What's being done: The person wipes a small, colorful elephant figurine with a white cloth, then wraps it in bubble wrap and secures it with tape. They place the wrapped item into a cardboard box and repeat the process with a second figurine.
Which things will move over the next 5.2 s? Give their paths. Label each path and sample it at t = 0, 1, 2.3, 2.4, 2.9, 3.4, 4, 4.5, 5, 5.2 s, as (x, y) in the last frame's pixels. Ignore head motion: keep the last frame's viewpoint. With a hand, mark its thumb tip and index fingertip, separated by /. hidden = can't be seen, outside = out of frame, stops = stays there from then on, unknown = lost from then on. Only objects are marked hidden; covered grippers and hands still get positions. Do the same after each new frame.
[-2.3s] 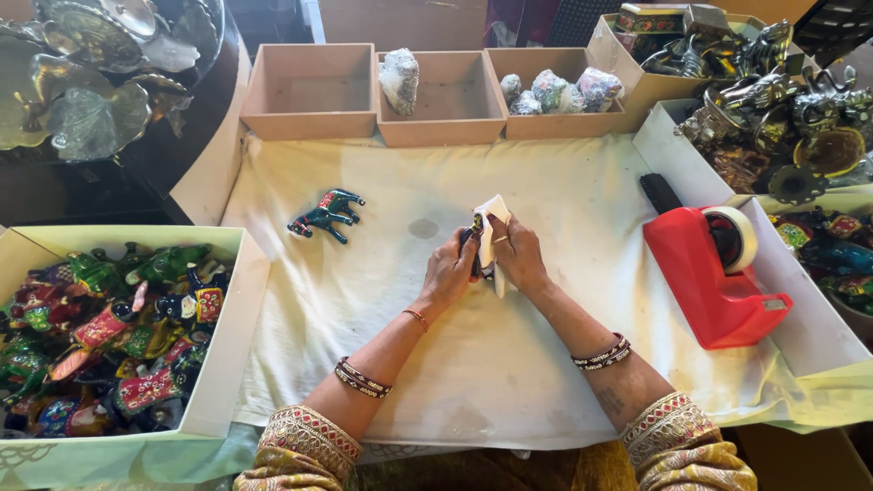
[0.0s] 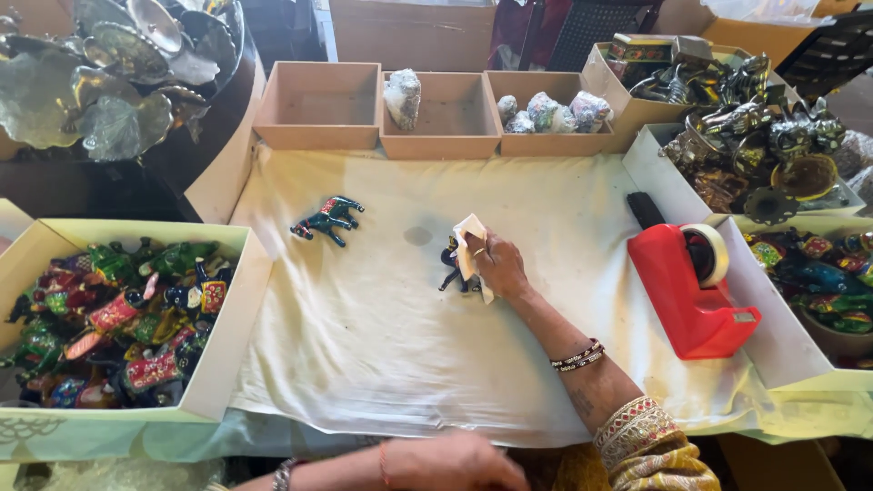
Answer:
colorful elephant figurine with yellow-green saddle: (458, 266) (458, 267) (450, 256) (444, 253) (457, 243) (458, 246) (458, 249) (448, 244) hidden hidden
white wiping cloth: (471, 243) (470, 243) (467, 236) (455, 234) (489, 239) (434, 253) (496, 233) (473, 242) (452, 253) (453, 237)
left hand: (498, 481)/(517, 478) (474, 278)/(462, 255) (462, 271)/(454, 234) (454, 266)/(447, 227) (455, 258)/(446, 235) (454, 270)/(452, 263) (464, 266)/(459, 236) (462, 261)/(449, 240) (435, 234)/(459, 229) (434, 234)/(461, 235)
right hand: (470, 235)/(465, 236) (475, 234)/(473, 234) (473, 237)/(475, 224) (463, 244)/(464, 218) (481, 234)/(474, 219) (443, 257)/(439, 235) (503, 217)/(497, 210) (472, 241)/(469, 217) (452, 251)/(459, 209) (467, 249)/(462, 204)

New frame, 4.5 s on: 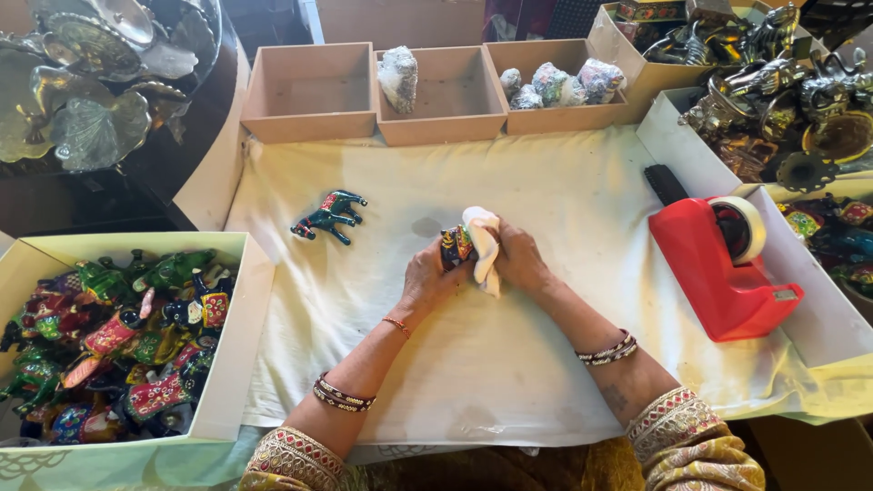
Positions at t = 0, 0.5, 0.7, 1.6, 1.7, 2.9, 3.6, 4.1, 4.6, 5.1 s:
colorful elephant figurine with yellow-green saddle: (457, 245) hidden hidden (466, 251) (466, 256) (466, 268) (442, 256) (456, 246) (458, 253) (455, 228)
white wiping cloth: (483, 243) (463, 258) (463, 240) (526, 210) (498, 230) (479, 240) (463, 247) (434, 269) (477, 240) (450, 243)
left hand: (472, 263)/(457, 241) (444, 237)/(467, 229) (442, 238)/(470, 235) (478, 260)/(462, 239) (479, 267)/(465, 245) (468, 255)/(464, 236) (434, 233)/(444, 223) (439, 246)/(446, 232) (450, 241)/(451, 228) (426, 232)/(453, 224)
right hand: (482, 242)/(477, 216) (463, 256)/(468, 211) (479, 252)/(472, 205) (532, 208)/(532, 202) (513, 216)/(514, 207) (486, 236)/(484, 209) (475, 256)/(467, 209) (448, 274)/(434, 236) (497, 241)/(480, 209) (462, 263)/(459, 209)

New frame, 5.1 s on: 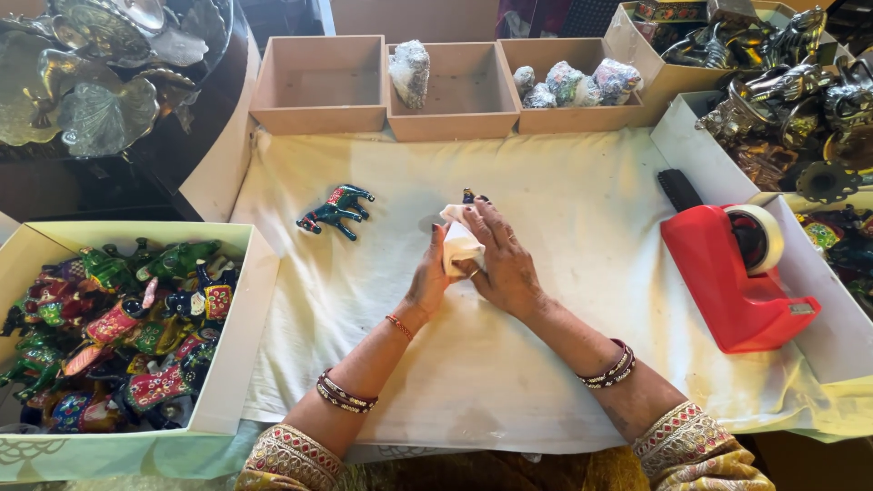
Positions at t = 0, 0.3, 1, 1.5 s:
colorful elephant figurine with yellow-green saddle: (467, 225) (466, 223) (484, 245) (471, 265)
white wiping cloth: (461, 240) (477, 223) (528, 206) (481, 236)
left hand: (436, 228)/(463, 220) (444, 226)/(463, 215) (481, 265)/(470, 226) (485, 266)/(481, 239)
right hand: (473, 261)/(472, 206) (493, 246)/(487, 198) (519, 216)/(513, 208) (486, 236)/(489, 225)

